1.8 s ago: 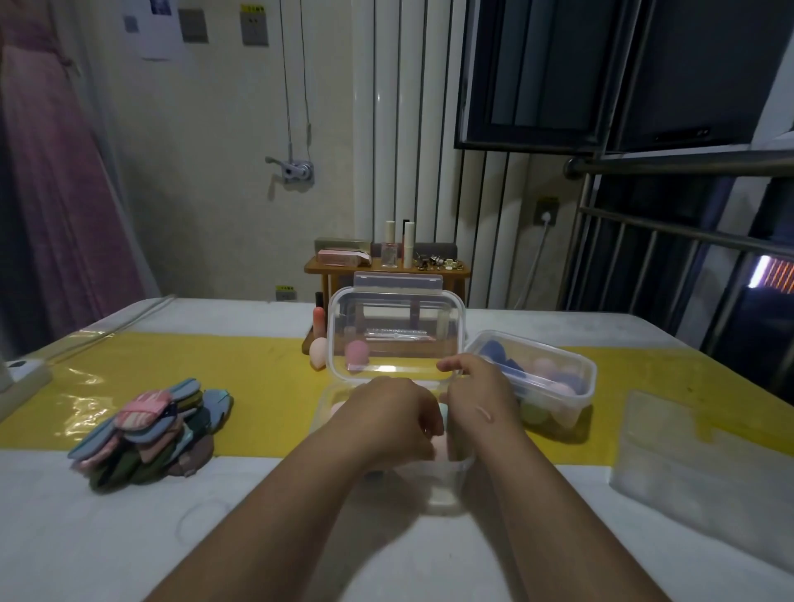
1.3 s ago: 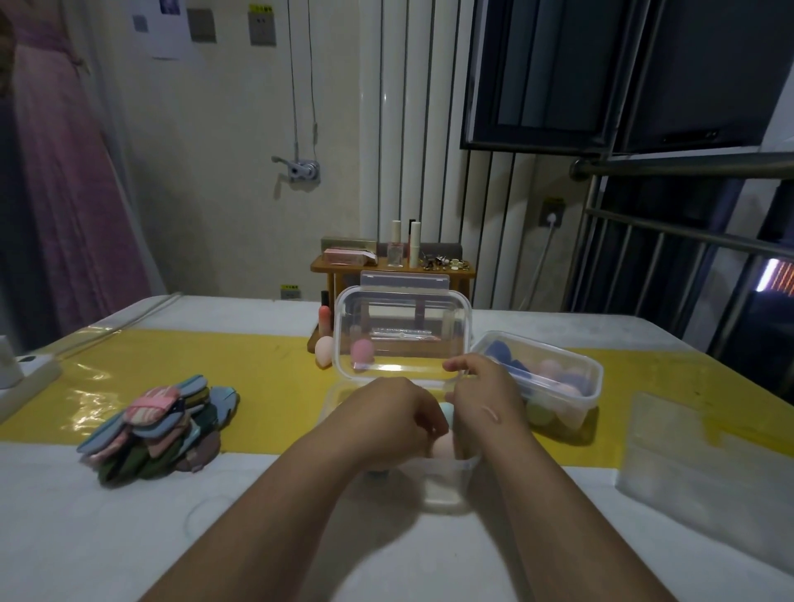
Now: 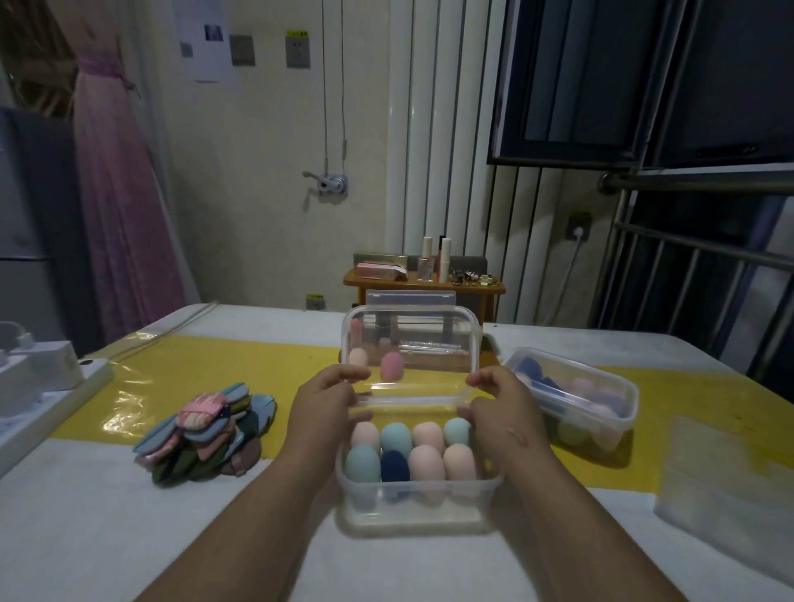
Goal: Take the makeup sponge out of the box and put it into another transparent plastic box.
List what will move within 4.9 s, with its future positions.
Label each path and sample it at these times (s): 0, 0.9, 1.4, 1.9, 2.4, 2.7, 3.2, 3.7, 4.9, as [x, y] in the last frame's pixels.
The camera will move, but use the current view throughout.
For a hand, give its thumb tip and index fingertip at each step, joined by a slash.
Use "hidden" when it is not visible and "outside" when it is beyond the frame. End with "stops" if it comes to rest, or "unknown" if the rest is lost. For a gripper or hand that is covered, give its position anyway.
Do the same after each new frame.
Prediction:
clear plastic box with hinged lid: [416, 462] [362, 435] [344, 428] [347, 428] [373, 435] [366, 444] stops
bright pink makeup sponge: [392, 366] [392, 366] [391, 365] [419, 358] [377, 378] [355, 421] [342, 441] [339, 459] [359, 463]
left hand: [349, 399]/[371, 374] [289, 399]/[302, 358] [266, 387]/[280, 352] [271, 388]/[284, 354] [308, 390]/[320, 356] stops
right hand: [465, 400]/[466, 378] [456, 388]/[439, 369] [393, 391]/[387, 349] [423, 360]/[418, 345] [368, 393]/[364, 364] [354, 431]/[342, 410] [338, 433]/[327, 432] [332, 438]/[327, 441] [363, 413]/[342, 427]

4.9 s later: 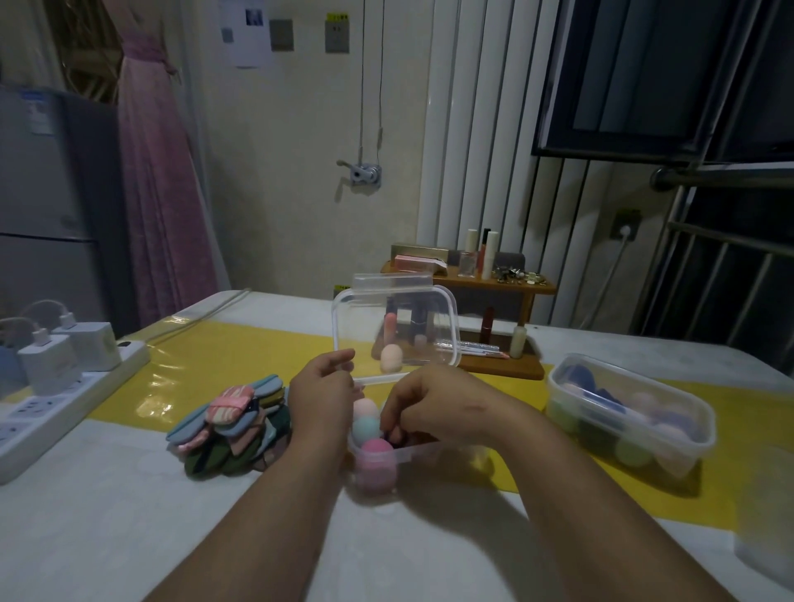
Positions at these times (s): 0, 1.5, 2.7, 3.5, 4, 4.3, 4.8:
clear plastic box with hinged lid: [403, 447] [359, 425] [438, 447] [443, 453] stops
pale peach makeup sponge: [391, 357] [390, 356] [473, 374] [439, 458] [440, 475] [442, 479] [438, 482]
left hand: [344, 387]/[356, 350] [269, 383]/[283, 341] [383, 397]/[387, 347] [384, 402]/[398, 351] [390, 401]/[398, 351] [392, 401]/[399, 350] [381, 397]/[398, 350]
right hand: [404, 417]/[382, 430] [404, 379]/[386, 345] [464, 372]/[470, 370] [439, 443]/[428, 439] [436, 449]/[431, 453] [442, 458]/[441, 443] [428, 450]/[421, 455]

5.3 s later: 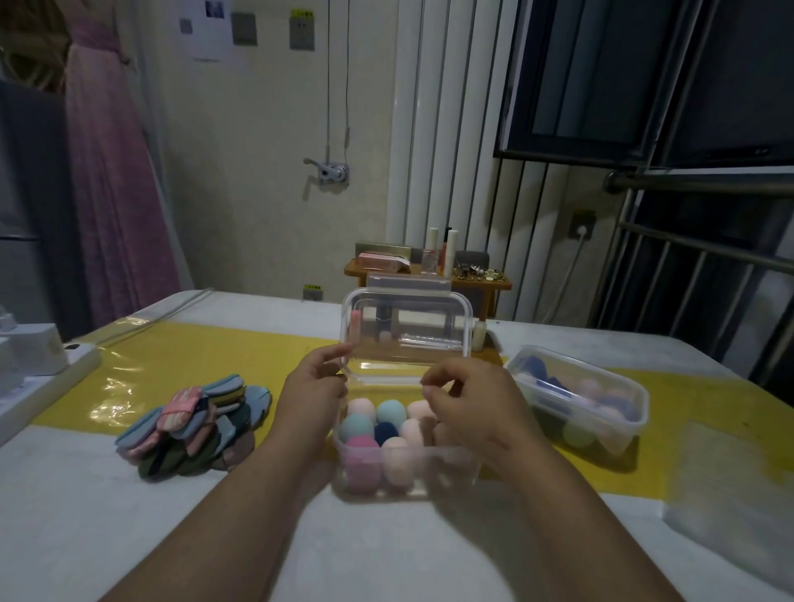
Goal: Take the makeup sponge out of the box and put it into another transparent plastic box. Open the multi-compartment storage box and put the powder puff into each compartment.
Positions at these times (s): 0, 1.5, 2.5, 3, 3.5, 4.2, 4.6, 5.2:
clear plastic box with hinged lid: [404, 442] [409, 424] [409, 420] [388, 388] [362, 372] stops
closed clear box of makeup sponges: [578, 400] [578, 400] [578, 400] [578, 400] [578, 400] [563, 390] [498, 379] [487, 378]
left hand: [341, 395]/[358, 347] [347, 388]/[369, 376] [397, 407]/[358, 343] [357, 394]/[338, 352] [320, 371]/[311, 349] [398, 405]/[388, 346] [396, 405]/[390, 346] [411, 392]/[405, 333]
right hand: [425, 380]/[416, 379] [473, 404]/[452, 387] [427, 414]/[434, 380] [425, 379]/[437, 392] [394, 412]/[396, 359] [504, 397]/[509, 368] [466, 389]/[452, 369] [490, 379]/[477, 352]

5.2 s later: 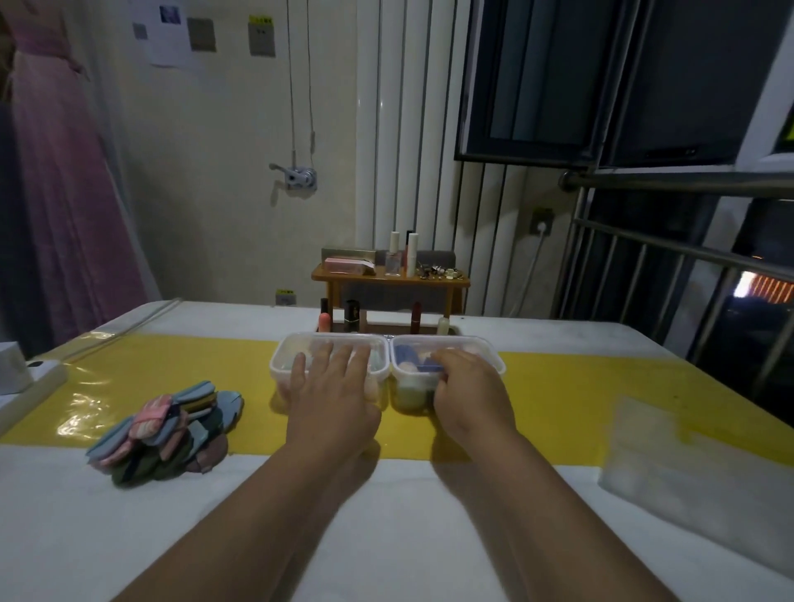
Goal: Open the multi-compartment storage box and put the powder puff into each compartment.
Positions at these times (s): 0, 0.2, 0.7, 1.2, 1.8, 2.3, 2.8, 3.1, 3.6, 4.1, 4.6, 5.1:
clear compartment box with yellow handle: [705, 482] [705, 482] [705, 482] [694, 477] [508, 443] [386, 435] [387, 433] [386, 434] [384, 436] [381, 443] [383, 449] [382, 450]
left hand: [374, 387]/[366, 333] [424, 388]/[415, 327] [574, 442]/[575, 359] [686, 495]/[679, 415] [490, 477]/[478, 432] [355, 474]/[349, 427] [364, 462]/[345, 414] [351, 442]/[332, 396] [350, 421]/[327, 395] [344, 413]/[322, 385] [278, 410]/[283, 382] [287, 376]/[298, 385]
right hand: [446, 370]/[434, 346] [491, 372]/[482, 344] [678, 413]/[659, 381] [760, 451]/[749, 447] [554, 420]/[535, 412] [406, 400]/[419, 414] [417, 453]/[422, 408] [421, 448]/[427, 410] [423, 426]/[429, 394] [421, 415]/[429, 385] [452, 399]/[462, 376] [481, 385]/[505, 396]

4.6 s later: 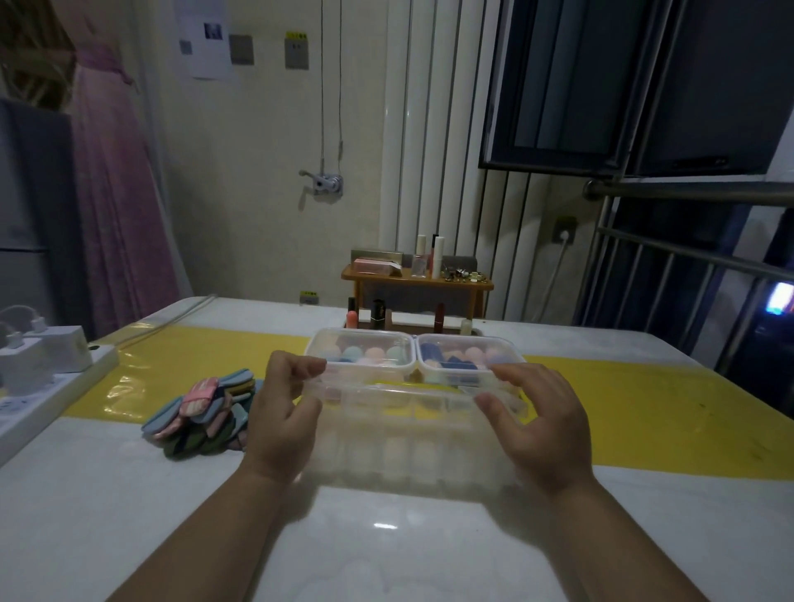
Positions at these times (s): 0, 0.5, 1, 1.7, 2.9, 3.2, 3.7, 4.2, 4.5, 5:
clear compartment box with yellow handle: [409, 441] [409, 440] [409, 440] [413, 443] [407, 438] [409, 438] [410, 439] [412, 437] [411, 437] [436, 441]
pile of colorful powder puffs: [205, 415] [205, 415] [205, 415] [205, 415] [219, 412] [221, 414] [236, 407] [241, 408] [240, 407] [254, 414]
left hand: [318, 394]/[324, 367] [325, 363]/[337, 371] [327, 395]/[338, 347] [332, 416]/[336, 362] [278, 395]/[241, 357] [275, 426]/[256, 381] [273, 394]/[258, 383] [282, 406]/[268, 383] [273, 391]/[268, 385] [282, 411]/[280, 398]
right hand: [481, 390]/[490, 370] [510, 378]/[532, 390] [497, 390]/[492, 355] [489, 404]/[488, 367] [369, 390]/[372, 378] [366, 393]/[369, 380] [368, 394]/[371, 382] [366, 394]/[369, 382] [361, 413]/[367, 385] [393, 423]/[386, 390]

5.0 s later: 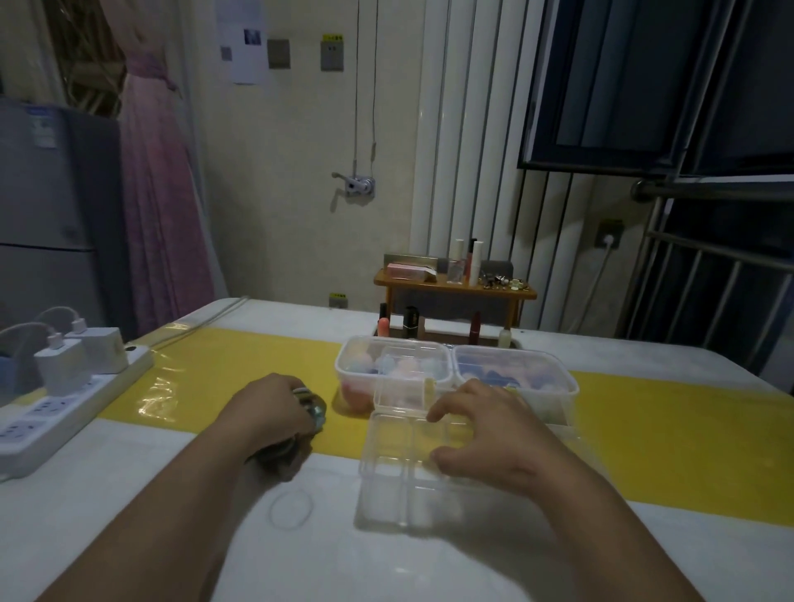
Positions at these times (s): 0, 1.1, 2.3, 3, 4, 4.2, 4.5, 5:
pile of colorful powder puffs: [283, 428] [314, 449] stops
light blue powder puff: hidden hidden [337, 388] [380, 384] [387, 457] stops
left hand: [311, 424]/[310, 410] [362, 479]/[350, 389] [325, 380]/[333, 372] [366, 378]/[368, 372] [299, 388]/[333, 369] stops
right hand: [430, 448]/[422, 409] [436, 452]/[428, 414] [429, 446]/[428, 417] [404, 389]/[385, 386] [401, 438]/[375, 436] stops

